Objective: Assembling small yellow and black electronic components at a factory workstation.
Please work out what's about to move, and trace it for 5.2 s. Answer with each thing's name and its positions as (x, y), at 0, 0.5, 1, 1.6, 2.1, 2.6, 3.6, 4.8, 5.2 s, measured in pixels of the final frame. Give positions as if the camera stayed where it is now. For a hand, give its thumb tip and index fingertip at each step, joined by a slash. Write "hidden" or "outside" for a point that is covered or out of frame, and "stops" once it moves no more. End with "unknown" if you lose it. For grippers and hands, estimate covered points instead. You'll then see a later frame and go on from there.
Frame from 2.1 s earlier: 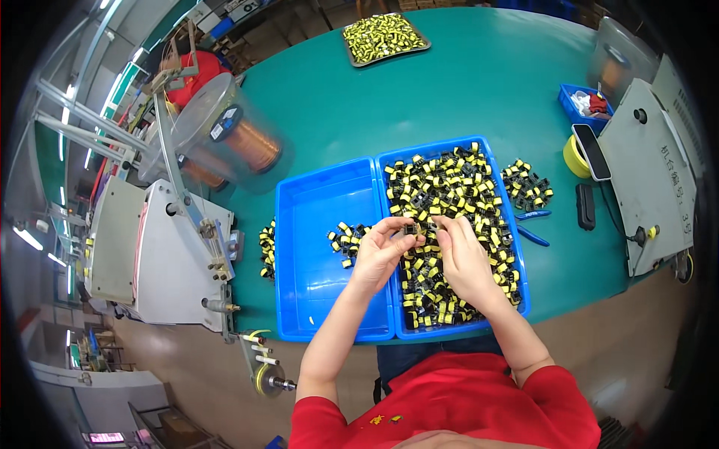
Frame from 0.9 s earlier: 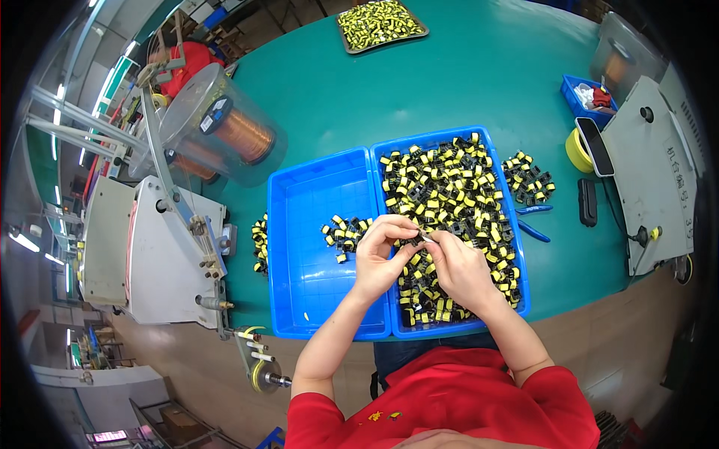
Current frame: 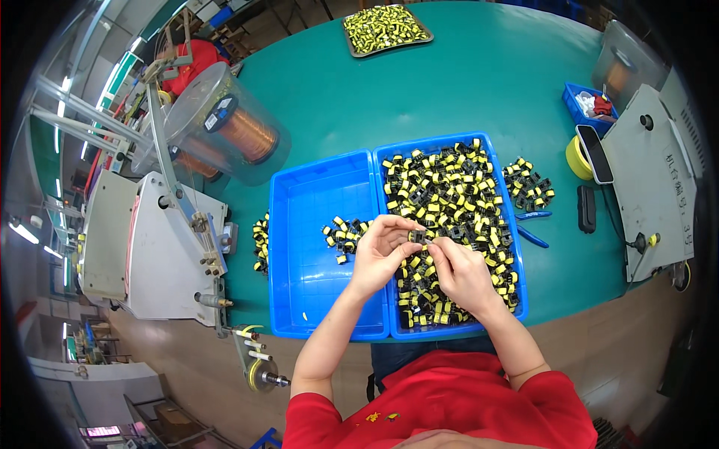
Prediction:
red thread snips: (429, 241) (425, 247) (424, 248) (424, 249) (430, 242) (429, 239) (429, 241) hidden (538, 259)
yellow and black component: (417, 237) (419, 237) (421, 239) (420, 240) (419, 236) (420, 242) (420, 245) (400, 226) (403, 224)
left hand: (415, 243)/(411, 222) (412, 240)/(414, 224) (414, 241)/(416, 227) (413, 241)/(419, 224) (415, 243)/(416, 223) (420, 251)/(414, 237) (422, 253)/(418, 240) (403, 232)/(408, 217) (396, 222)/(405, 209)
right hand: (434, 248)/(434, 247) (429, 253)/(433, 245) (427, 255)/(432, 246) (427, 256)/(431, 248) (434, 250)/(437, 250) (436, 245)/(440, 242) (436, 248)/(439, 249) (475, 227)/(469, 219) (547, 252)/(548, 247)

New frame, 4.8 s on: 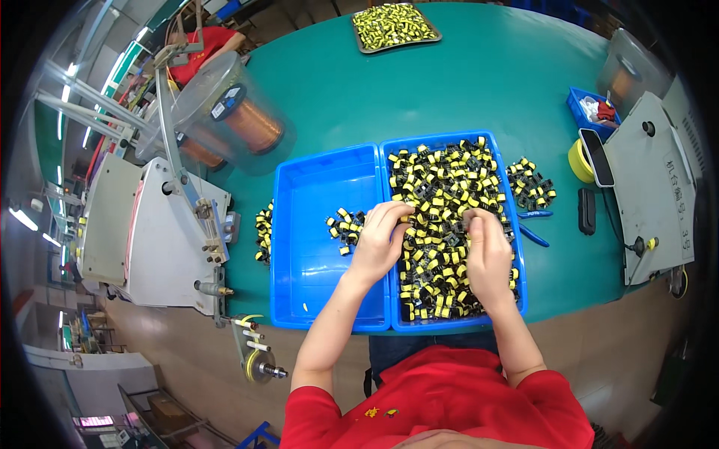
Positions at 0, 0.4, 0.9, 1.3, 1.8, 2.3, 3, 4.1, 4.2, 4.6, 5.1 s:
yellow and black component: hidden hidden hidden hidden hidden (407, 229) (405, 213) (394, 233) (394, 233) (395, 236) (394, 241)
left hand: (407, 225)/(413, 211) (401, 215)/(410, 202) (393, 211)/(413, 200) (364, 213)/(358, 209) (405, 237)/(416, 229) (400, 215)/(405, 217) (402, 219)/(399, 199) (415, 232)/(414, 220) (413, 228)/(416, 215) (394, 213)/(410, 203) (394, 211)/(410, 207)
right hand: (478, 222)/(473, 215) (547, 252)/(548, 247) (470, 254)/(475, 234) (450, 264)/(455, 248) (444, 248)/(447, 234) (434, 260)/(439, 236) (433, 259)/(437, 245) (437, 254)/(440, 241) (435, 256)/(440, 243) (431, 262)/(436, 248) (431, 268)/(431, 253)

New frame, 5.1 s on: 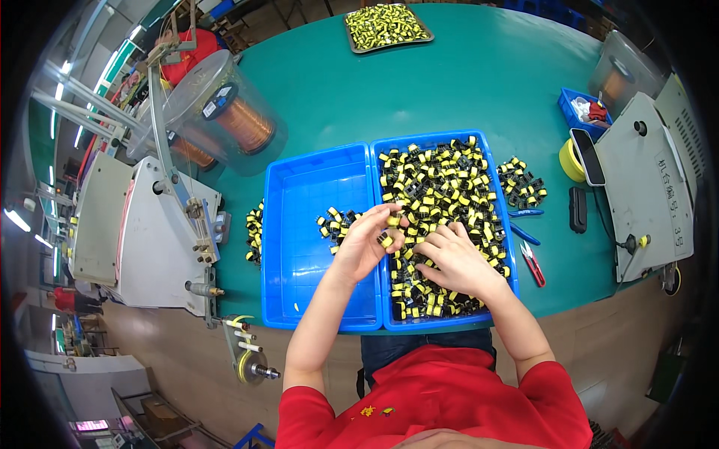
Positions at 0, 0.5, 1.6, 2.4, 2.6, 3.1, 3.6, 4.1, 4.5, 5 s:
yellow and black component: (385, 240) (394, 239) (403, 246) (393, 246) hidden hidden hidden hidden hidden hidden
yellow and black component: (394, 220) (402, 229) (403, 238) hidden hidden hidden hidden hidden hidden hidden
yellow and black component: hidden (423, 230) (439, 227) (410, 232) hidden hidden hidden hidden hidden hidden
left hand: (385, 210)/(400, 206) (425, 247)/(417, 217) (400, 219)/(410, 232) (396, 221)/(406, 213) (347, 208)/(344, 196) (420, 262)/(418, 242) (411, 235)/(418, 217) (412, 230)/(428, 223) (416, 238)/(435, 232) (424, 243)/(420, 219)
right hand: (422, 267)/(422, 252) (432, 233)/(425, 216) (436, 237)/(438, 209) (428, 243)/(433, 215) (446, 223)/(445, 212) (432, 261)/(437, 244) (424, 249)/(427, 223) (433, 248)/(434, 229) (430, 251)/(428, 230) (436, 239)/(438, 228)

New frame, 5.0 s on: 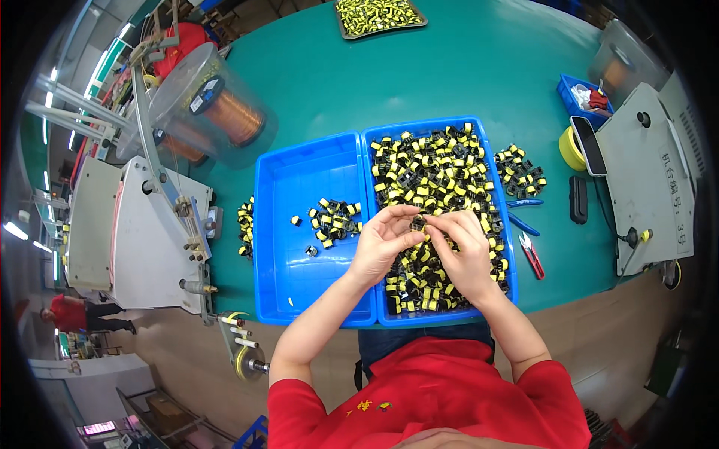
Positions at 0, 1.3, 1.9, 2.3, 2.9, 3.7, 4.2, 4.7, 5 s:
yellow and black component: (418, 223) (352, 209) hidden hidden hidden hidden hidden hidden hidden
yellow and black component: hidden hidden (410, 230) (409, 232) (408, 249) (402, 240) (398, 234) stops
yellow and black component: hidden hidden (440, 223) (432, 228) (423, 237) (418, 243) (418, 228) (419, 233) (415, 234)
left hand: (418, 235)/(414, 211) (366, 214)/(358, 204) (416, 241)/(408, 221) (415, 239)/(408, 218) (412, 231)/(421, 222) (405, 241)/(422, 225) (416, 238)/(411, 215) (426, 246)/(418, 222) (420, 247)/(413, 221)
right hand: (430, 231)/(433, 220) (449, 256)/(449, 238) (442, 231)/(441, 214) (435, 239)/(435, 215) (425, 249)/(431, 226) (425, 250)/(427, 234) (431, 236)/(432, 221) (433, 237)/(436, 233) (429, 249)/(434, 245)

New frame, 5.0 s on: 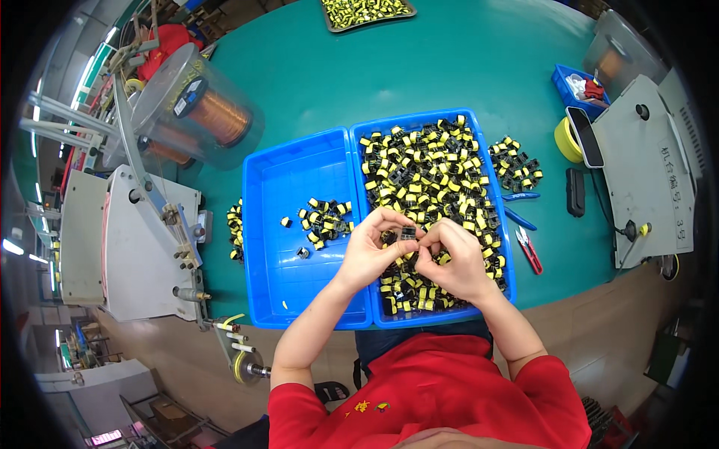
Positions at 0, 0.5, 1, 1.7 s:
left hand: (415, 247)/(407, 220) (331, 206)/(334, 198) (404, 230)/(404, 210) (403, 247)/(410, 223)

